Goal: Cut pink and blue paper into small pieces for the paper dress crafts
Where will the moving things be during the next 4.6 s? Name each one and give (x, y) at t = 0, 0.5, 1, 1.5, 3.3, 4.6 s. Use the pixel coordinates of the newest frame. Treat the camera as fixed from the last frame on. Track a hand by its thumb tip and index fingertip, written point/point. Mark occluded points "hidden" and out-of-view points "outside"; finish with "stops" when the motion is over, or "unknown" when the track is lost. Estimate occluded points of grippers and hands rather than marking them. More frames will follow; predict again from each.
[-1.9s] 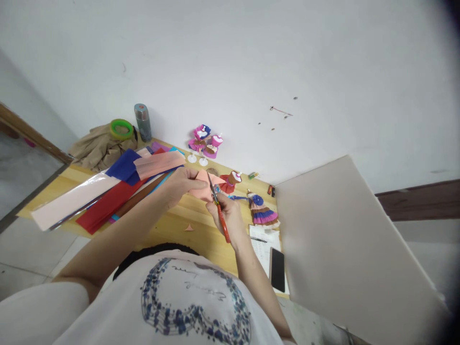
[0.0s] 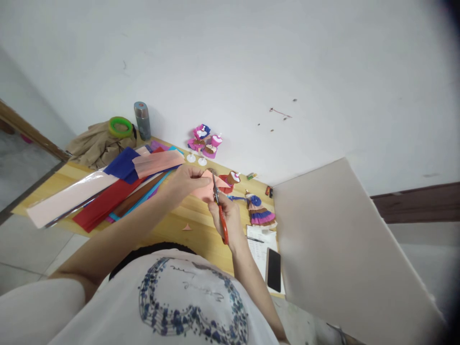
small pink paper piece: (208, 187) (203, 189) (200, 193) stops
left hand: (211, 182)/(211, 186) (209, 184)/(211, 189) (210, 185)/(203, 190) (209, 189)/(203, 192) (211, 185)/(208, 192) (211, 182)/(210, 187)
right hand: (206, 201)/(215, 212) (205, 201)/(213, 212) (207, 205)/(211, 213) (209, 206)/(207, 206) (209, 203)/(211, 211) (209, 201)/(203, 200)

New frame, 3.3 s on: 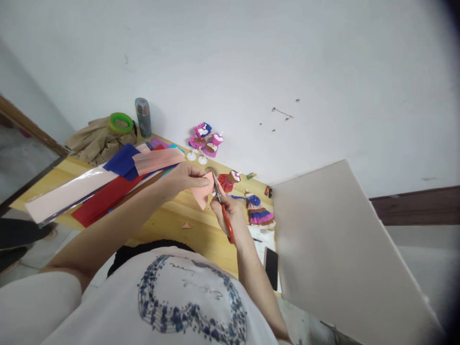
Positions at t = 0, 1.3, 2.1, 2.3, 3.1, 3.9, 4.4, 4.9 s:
red-handled scissors: (223, 209) (222, 209) (222, 209) (221, 210) (230, 194) (230, 194) (220, 197) (226, 191)
small pink paper piece: (203, 193) (203, 193) (201, 194) (199, 193) (191, 196) (189, 198) (187, 203) (196, 189)
left hand: (213, 183)/(209, 190) (213, 180)/(211, 185) (212, 181)/(212, 187) (210, 182)/(208, 187) (204, 190)/(200, 195) (199, 193)/(197, 198) (197, 199)/(195, 203) unknown
right hand: (210, 201)/(211, 210) (210, 199)/(204, 198) (210, 200)/(209, 210) (209, 202)/(212, 212) (212, 193)/(221, 188) (214, 193)/(217, 187) (207, 199)/(206, 189) (212, 192)/(216, 183)

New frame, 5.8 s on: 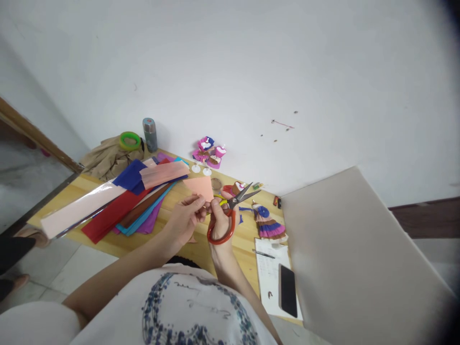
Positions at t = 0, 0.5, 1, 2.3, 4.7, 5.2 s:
red-handled scissors: (229, 207) (224, 210) (218, 212) (217, 212) hidden hidden
small pink paper piece: (201, 188) (208, 173) (214, 171) stops
left hand: (207, 198)/(202, 204) (211, 184)/(205, 191) (214, 183)/(207, 190) (209, 185)/(204, 191) (206, 186)/(208, 190) (207, 186)/(209, 190)
right hand: (214, 202)/(223, 193) (222, 206)/(209, 201) (211, 206)/(204, 208) (207, 205)/(202, 201) unknown

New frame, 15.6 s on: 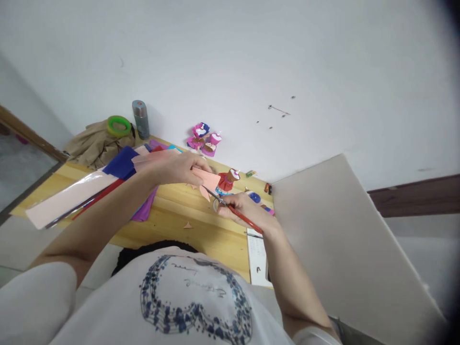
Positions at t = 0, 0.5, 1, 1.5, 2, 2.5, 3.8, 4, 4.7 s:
right hand: (214, 212)/(233, 216) (222, 215)/(241, 218) (221, 212)/(229, 217) (223, 212)/(228, 218) (223, 213)/(227, 218) (222, 214)/(227, 219) (221, 213)/(222, 217) (219, 214)/(219, 217) (217, 214)/(215, 213)

